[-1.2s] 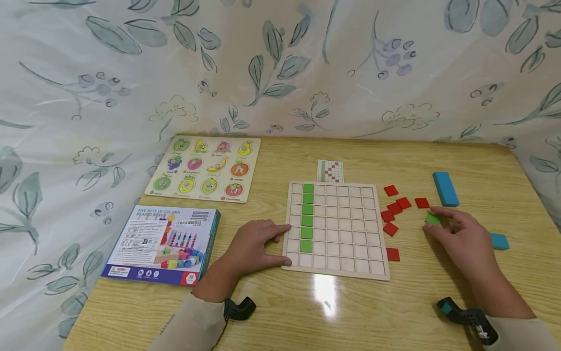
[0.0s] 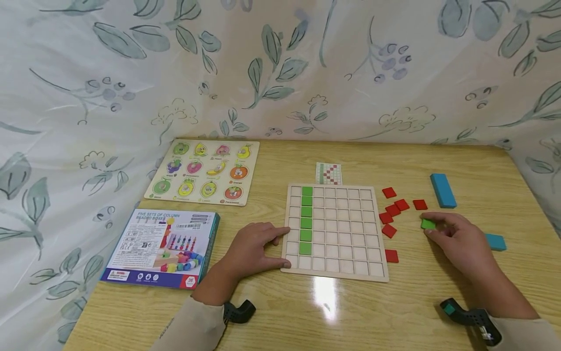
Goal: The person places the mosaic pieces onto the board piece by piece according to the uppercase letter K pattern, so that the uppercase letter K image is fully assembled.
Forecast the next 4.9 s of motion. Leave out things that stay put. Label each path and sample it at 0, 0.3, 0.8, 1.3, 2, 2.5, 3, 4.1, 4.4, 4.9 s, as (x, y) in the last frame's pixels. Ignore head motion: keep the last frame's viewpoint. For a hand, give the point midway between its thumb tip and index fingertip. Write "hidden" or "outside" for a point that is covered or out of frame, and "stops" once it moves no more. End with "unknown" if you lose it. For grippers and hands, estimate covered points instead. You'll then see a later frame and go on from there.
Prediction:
green square tile: (428, 225) (427, 226) (423, 229) (413, 234) (396, 237) (388, 239) (375, 242) (350, 250) (345, 252) (337, 253)
right hand: (429, 223) (427, 223) (423, 227) (412, 232) (395, 237) (386, 239) (374, 243) (348, 252) (343, 253) (334, 255)

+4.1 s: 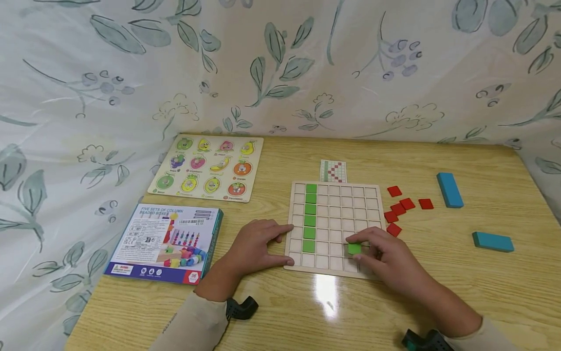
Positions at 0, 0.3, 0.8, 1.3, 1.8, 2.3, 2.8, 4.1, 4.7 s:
green square tile: (354, 249) (349, 251) (341, 252) (329, 254) (320, 255) (314, 257) (310, 260) stops
right hand: (352, 251) (347, 252) (338, 254) (326, 255) (317, 258) (310, 261) (306, 265) stops

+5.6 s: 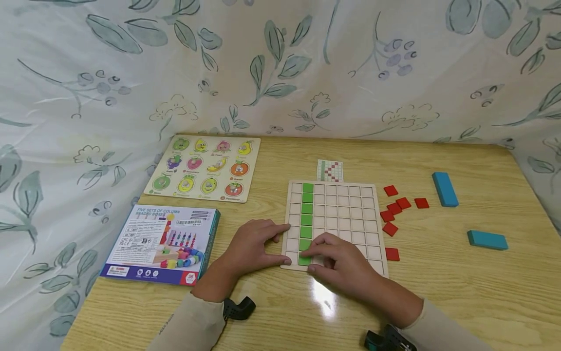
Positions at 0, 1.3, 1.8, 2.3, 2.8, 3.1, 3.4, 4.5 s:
red square tile: (392, 254) (392, 254) (392, 254) (393, 253) (391, 234) (380, 219) (369, 206) (355, 191)
right hand: (306, 265) (371, 253) (390, 256) (394, 255) (392, 237) (381, 222) (372, 208) (357, 192)

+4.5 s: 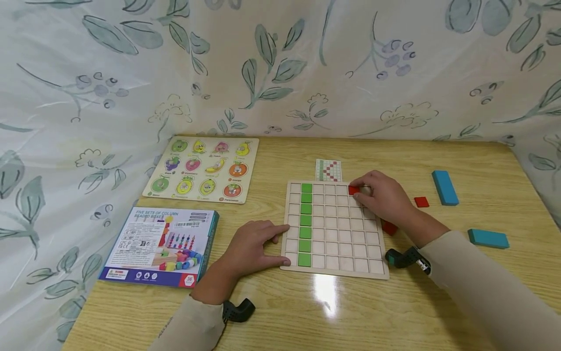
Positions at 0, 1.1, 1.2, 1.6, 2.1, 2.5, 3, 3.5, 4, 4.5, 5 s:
red square tile: (389, 228) (389, 228) (389, 228) (389, 228) (389, 229) (390, 229) (390, 226) (371, 213) (354, 202) (346, 199) (342, 200)
right hand: (356, 191) (364, 205) (368, 212) (387, 227) (394, 233) (395, 232) (393, 229) (373, 215) (357, 204) (348, 200) (346, 201)

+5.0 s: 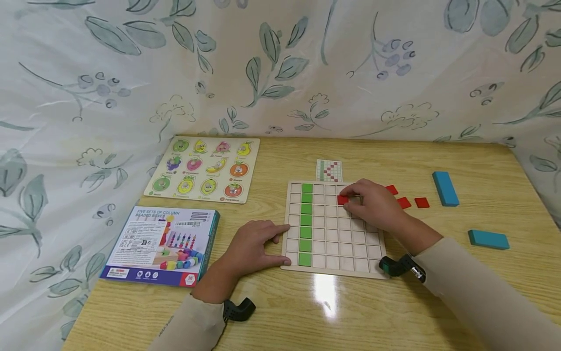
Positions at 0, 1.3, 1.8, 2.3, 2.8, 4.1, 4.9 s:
red square tile: (386, 215) (386, 215) (388, 219) (389, 222) (381, 216) (335, 211) (331, 210)
right hand: (346, 201) (384, 214) (391, 222) (392, 224) (380, 219) (335, 212) (332, 212)

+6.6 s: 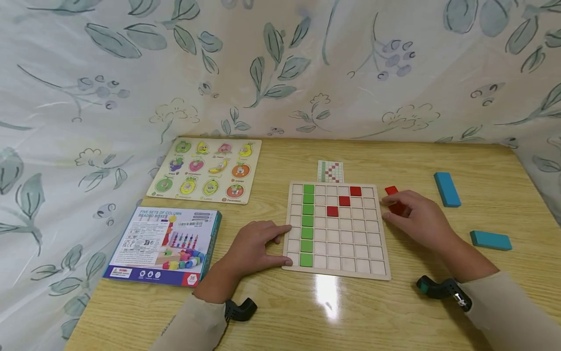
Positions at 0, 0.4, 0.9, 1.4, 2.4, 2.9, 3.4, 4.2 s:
red square tile: (396, 209) (397, 214) (399, 217) (400, 219) (362, 211) (340, 216) (323, 222) (320, 222)
right hand: (387, 209) (397, 215) (403, 221) (403, 221) (362, 214) (341, 217) (325, 222) (321, 224)

